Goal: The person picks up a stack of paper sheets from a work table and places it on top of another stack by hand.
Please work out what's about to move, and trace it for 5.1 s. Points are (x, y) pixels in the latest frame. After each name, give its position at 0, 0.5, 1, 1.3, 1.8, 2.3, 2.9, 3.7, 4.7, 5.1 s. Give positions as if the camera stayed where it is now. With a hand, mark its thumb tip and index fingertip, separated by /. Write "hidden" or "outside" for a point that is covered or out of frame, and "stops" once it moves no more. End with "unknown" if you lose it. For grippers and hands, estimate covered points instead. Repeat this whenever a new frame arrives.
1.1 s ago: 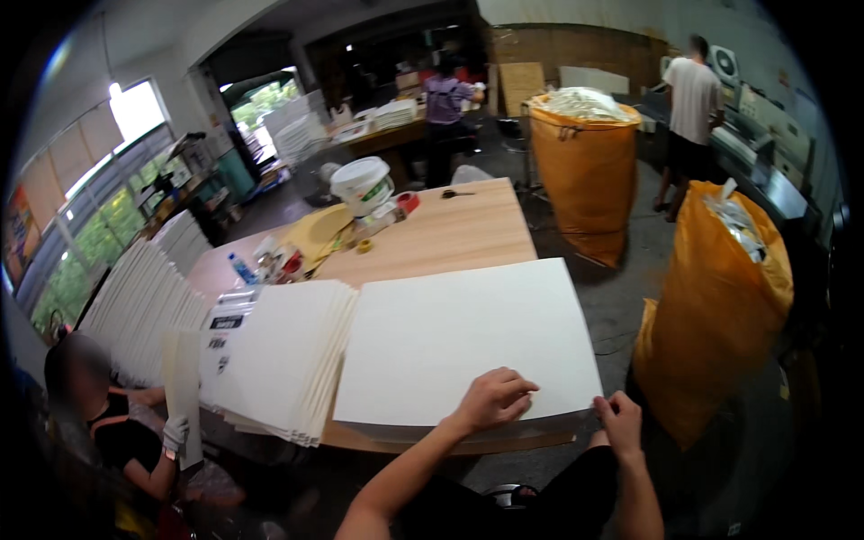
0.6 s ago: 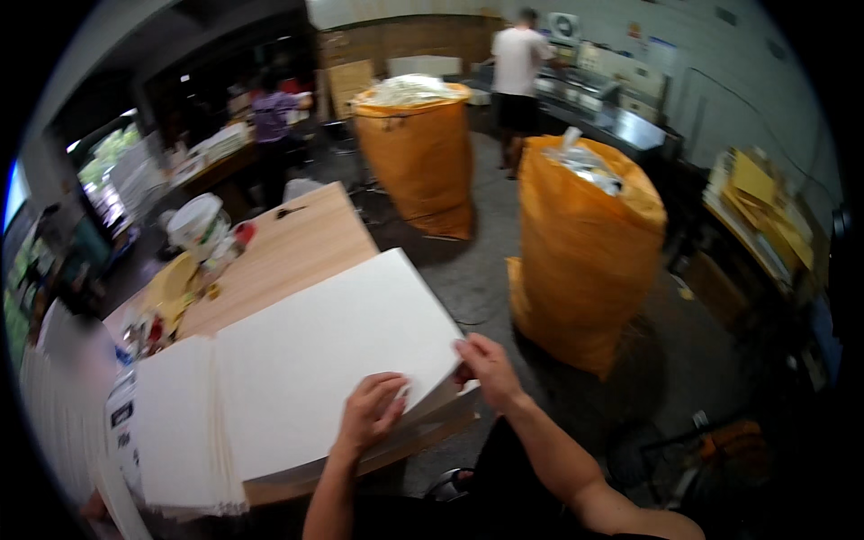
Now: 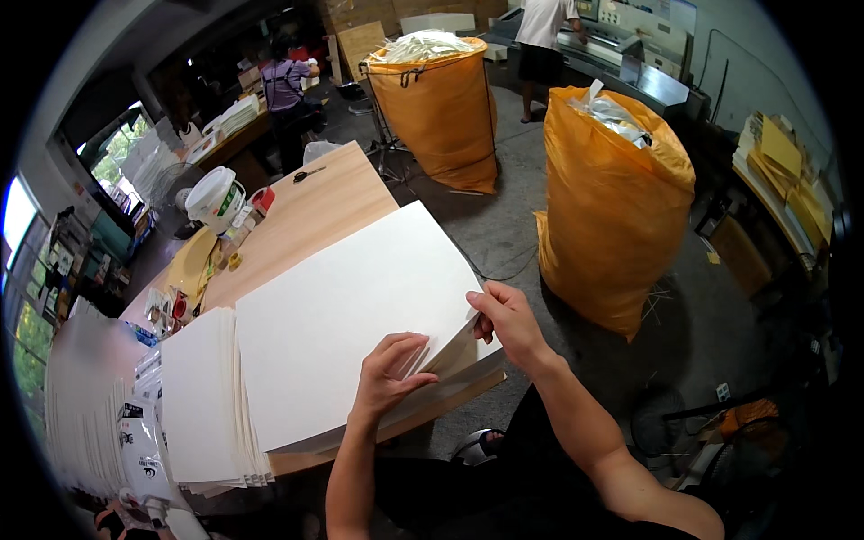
left hand: (440, 381)/(425, 339) (419, 362)/(430, 338) (437, 368)/(423, 336) (439, 375)/(434, 342) (438, 373)/(438, 343) (441, 378)/(451, 345) (444, 358)/(445, 325) (447, 376)/(442, 340) (439, 365)/(440, 338) (433, 362)/(444, 341)
right hand: (470, 293)/(478, 313) (468, 293)/(478, 316) (464, 302)/(476, 323) (471, 294)/(480, 318) (473, 295)/(480, 318) (464, 387)/(455, 356) (510, 333)/(527, 336) (477, 301)/(482, 322) stops

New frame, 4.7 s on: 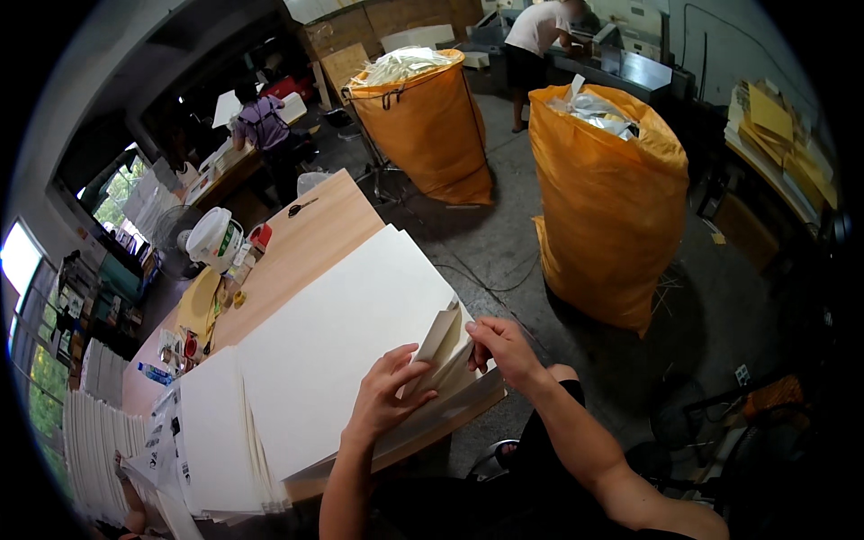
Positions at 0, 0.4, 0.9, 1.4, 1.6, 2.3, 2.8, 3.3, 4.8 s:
left hand: (433, 390)/(431, 364) (428, 388)/(435, 367) (434, 391)/(437, 364) (445, 395)/(456, 366) (452, 388)/(459, 353) (432, 370)/(460, 344) (450, 392)/(448, 358) (435, 381)/(446, 356) (434, 382)/(446, 355)
right hand: (467, 327)/(476, 349) (466, 323)/(475, 345) (465, 323)/(473, 343) (464, 406)/(455, 380) (468, 404)/(457, 378) (476, 338)/(491, 347) (472, 327)/(482, 346) (472, 330)/(480, 353) (472, 334)/(478, 354)

